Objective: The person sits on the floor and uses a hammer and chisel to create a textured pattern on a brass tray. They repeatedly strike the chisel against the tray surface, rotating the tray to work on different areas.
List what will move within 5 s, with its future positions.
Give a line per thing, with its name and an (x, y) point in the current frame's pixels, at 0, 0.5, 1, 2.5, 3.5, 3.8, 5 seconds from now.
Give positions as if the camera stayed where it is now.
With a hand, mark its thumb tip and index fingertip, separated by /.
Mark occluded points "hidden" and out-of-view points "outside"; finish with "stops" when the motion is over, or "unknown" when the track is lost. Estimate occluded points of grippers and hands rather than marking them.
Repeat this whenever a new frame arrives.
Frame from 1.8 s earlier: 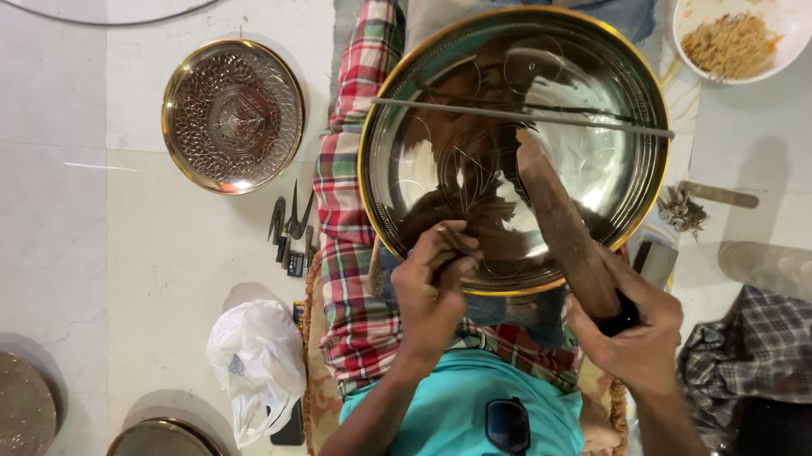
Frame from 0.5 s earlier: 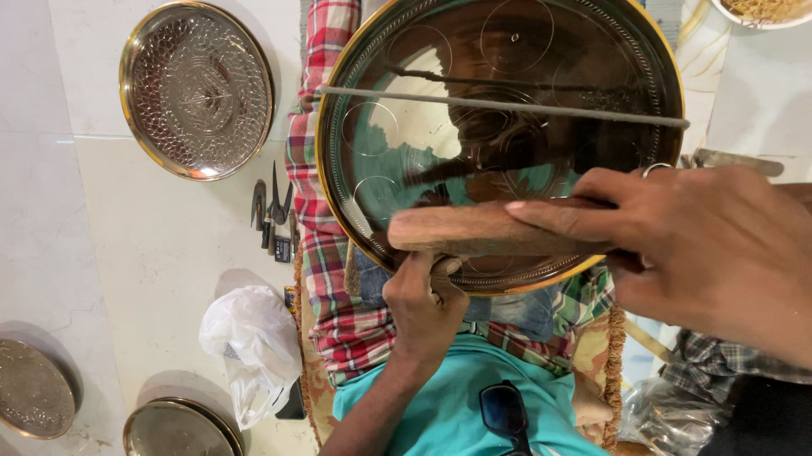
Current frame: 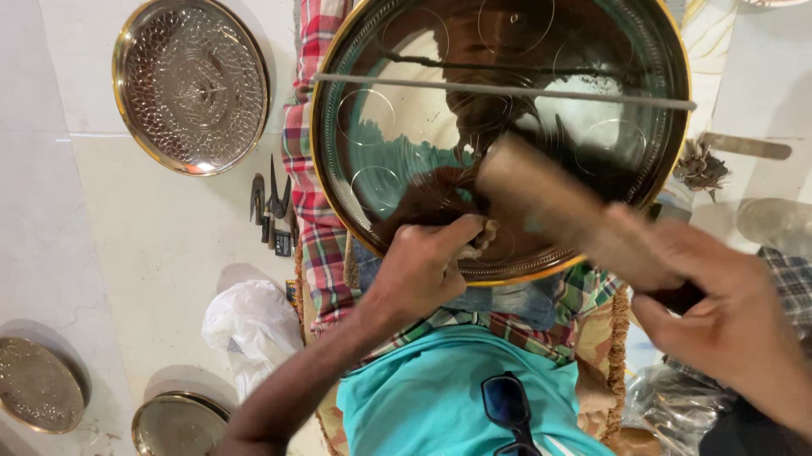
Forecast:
wooden mallet stick: (584, 225) (594, 307) (574, 320) (562, 315) (495, 193) (480, 206) (520, 209)
small metal chisel: (486, 233) (523, 256) (519, 260) (505, 255) (434, 236) (425, 240) (438, 238)
left hand: (454, 268)/(481, 232) (485, 266)/(519, 247) (473, 261)/(529, 256) (469, 264)/(508, 247) (416, 239)/(420, 228) (420, 250)/(425, 231) (429, 249)/(438, 234)
right hand: (643, 299)/(620, 210) (586, 365)/(617, 308) (576, 369)/(604, 325) (567, 365)/(598, 325) (605, 245)/(533, 175) (582, 244)/(503, 173) (598, 266)/(553, 185)

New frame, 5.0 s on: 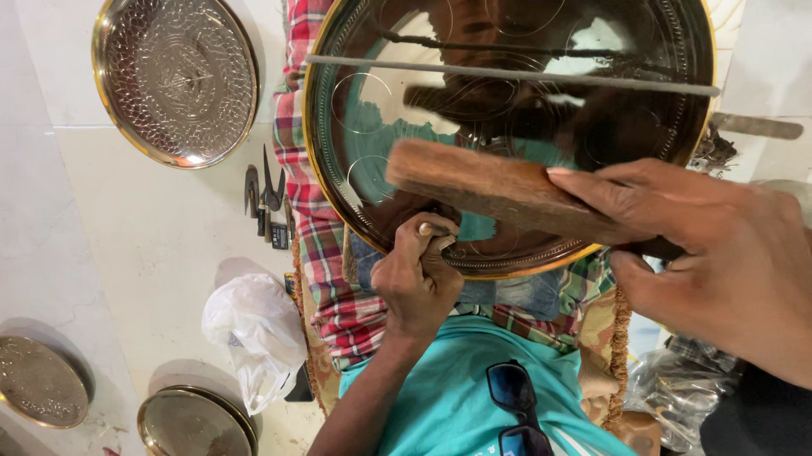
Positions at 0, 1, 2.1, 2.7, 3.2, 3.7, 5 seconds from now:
wooden mallet stick: (527, 198) (604, 232) (580, 313) (597, 215) (560, 190) (658, 227) (633, 221)
small metal chisel: (439, 231) (493, 222) (522, 257) (483, 219) (453, 220) (450, 192) (505, 205)
left hand: (430, 241)/(439, 226) (457, 244)/(489, 216) (465, 234)/(518, 239) (450, 254)/(474, 215) (439, 253)/(451, 213) (443, 200)/(454, 178) (469, 237)/(499, 197)
right hand: (610, 257)/(562, 171) (631, 304)/(644, 222) (570, 357)/(606, 322) (618, 290)/(637, 213) (646, 261)/(603, 161) (586, 306)/(620, 240) (641, 303)/(692, 223)

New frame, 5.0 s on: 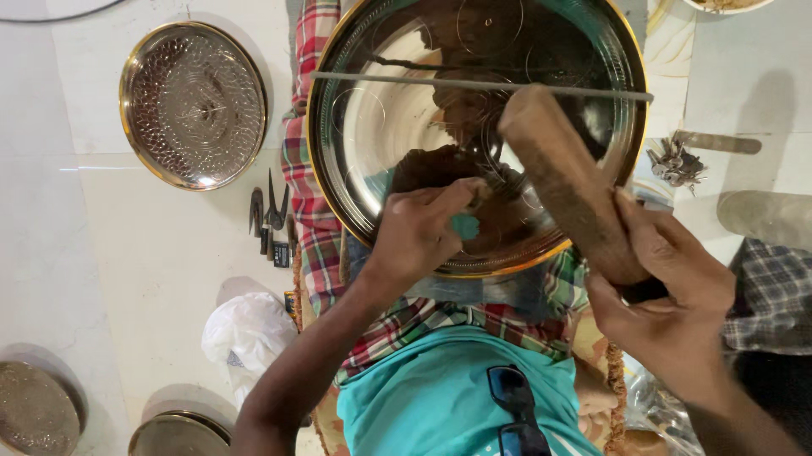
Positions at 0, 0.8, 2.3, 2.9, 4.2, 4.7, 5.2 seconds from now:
wooden mallet stick: (579, 193) (570, 270) (491, 175) (555, 185) (484, 172) (545, 160) (557, 230)
small metal chisel: (480, 194) (484, 196) hidden (443, 180) hidden (437, 195) (456, 203)
left hand: (451, 226)/(473, 186) (442, 208)/(488, 182) (434, 219)/(435, 191) (426, 210)/(446, 168) (421, 220)/(421, 195) (427, 209)/(442, 182) (439, 223)/(479, 180)
right hand: (594, 266)/(620, 187) (564, 330)/(600, 275) (603, 207)/(501, 158) (573, 252)/(577, 161) (605, 210)/(510, 144) (592, 229)/(573, 136) (601, 292)/(600, 221)

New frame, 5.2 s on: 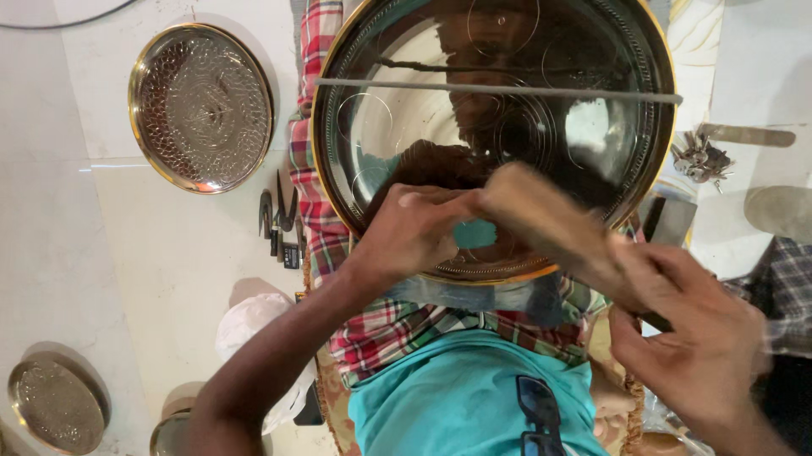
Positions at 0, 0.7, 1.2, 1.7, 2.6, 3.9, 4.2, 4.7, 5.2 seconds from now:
wooden mallet stick: (574, 243) (716, 297) (580, 281) (529, 199) (515, 203) (547, 333) (625, 296) (718, 210) (658, 258)
small metal chisel: (466, 216) (493, 227) (505, 232) (442, 213) hidden (498, 273) (354, 205) (290, 186) (402, 229)
left hand: (449, 236)/(490, 193) (438, 227)/(495, 214) (454, 228)/(498, 216) (435, 242)/(441, 206) (444, 237)/(449, 209) (481, 257)/(511, 266) (355, 193)/(361, 181) (308, 195)/(291, 179) (407, 242)/(410, 217)
right hand: (621, 309)/(622, 236) (623, 329)/(652, 313) (567, 328)/(609, 281) (633, 260)/(574, 175) (616, 254)/(558, 189) (528, 368)/(568, 335) (563, 304)/(585, 302) (629, 223)/(709, 219) (604, 313)/(626, 273)

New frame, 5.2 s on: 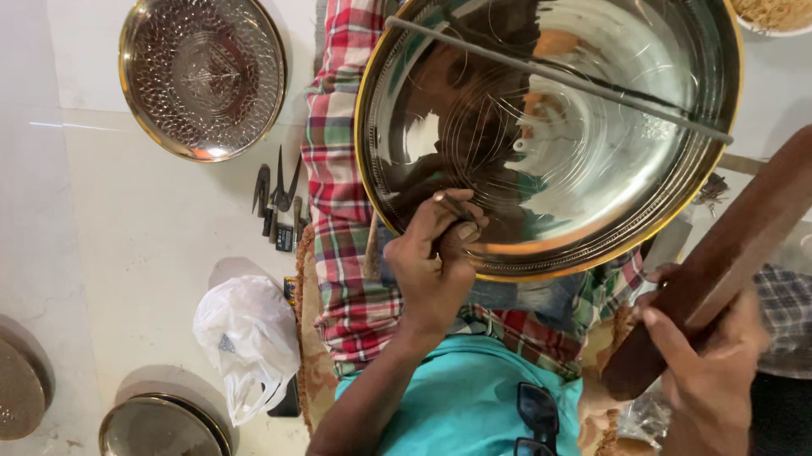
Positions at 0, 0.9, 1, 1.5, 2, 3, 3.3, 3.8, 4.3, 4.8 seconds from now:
wooden mallet stick: (717, 263) (563, 181) (570, 224) (596, 316) (583, 316) (633, 187) (647, 288) (607, 299) (671, 270) (644, 206)
small metal chisel: (457, 212) (493, 216) (505, 221) (567, 248) (533, 233) (460, 198) (571, 197) (585, 242) (576, 222) (542, 206)
left hand: (459, 226)/(469, 199) (479, 244)/(494, 215) (485, 241)/(503, 214) (503, 227)/(566, 235) (514, 233)/(562, 246) (483, 207)/(478, 191) (514, 217)/(578, 184) (532, 221)/(597, 231) (533, 240)/(570, 211) (504, 235)/(541, 201)
right hand: (654, 314)/(678, 276) (658, 273)/(613, 186) (666, 292)/(630, 203) (578, 359)/(615, 323) (578, 350)/(612, 325) (660, 263)/(670, 173) (596, 325)/(635, 292) (597, 340)/(641, 319) (634, 320)/(666, 278) (659, 280)/(681, 200)

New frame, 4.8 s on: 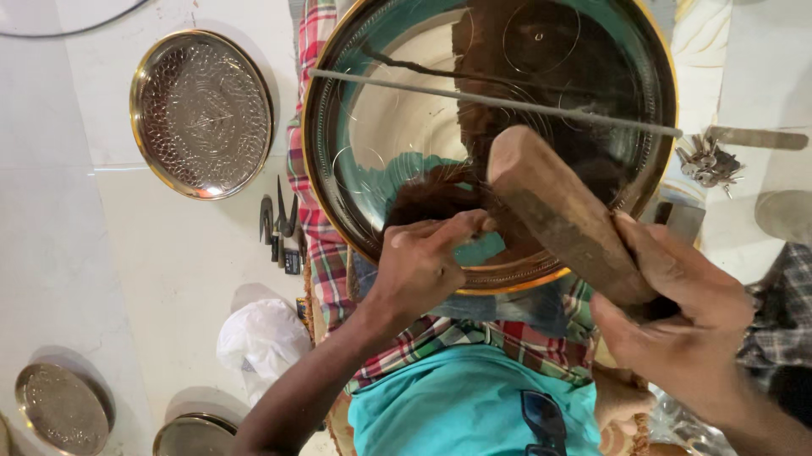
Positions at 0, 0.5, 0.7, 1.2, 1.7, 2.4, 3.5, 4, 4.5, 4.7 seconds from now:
wooden mallet stick: (574, 222) (499, 229) (499, 226) (498, 227) (434, 204) (494, 181) (572, 333) (593, 320) (619, 326) (630, 315)
small metal chisel: (486, 225) (469, 231) (462, 233) (444, 238) (440, 252) (456, 233) (525, 271) (500, 255) stops
left hand: (454, 257)/(481, 222) (448, 261)/(464, 235) (444, 258)/(455, 244) (432, 248)/(440, 232) (436, 253)/(442, 245) (443, 257)/(459, 236) (465, 263)/(528, 268) (449, 247)/(509, 239) (450, 251)/(507, 244) (457, 260)/(498, 243)
right hand: (601, 296)/(603, 215) (586, 282)/(548, 208) (587, 282)/(538, 208) (567, 292)/(537, 212) (556, 265)/(480, 179) (585, 266)/(534, 187) (569, 377)/(601, 338) (567, 369)/(601, 327) (568, 353)/(595, 331) (570, 346)/(602, 315)

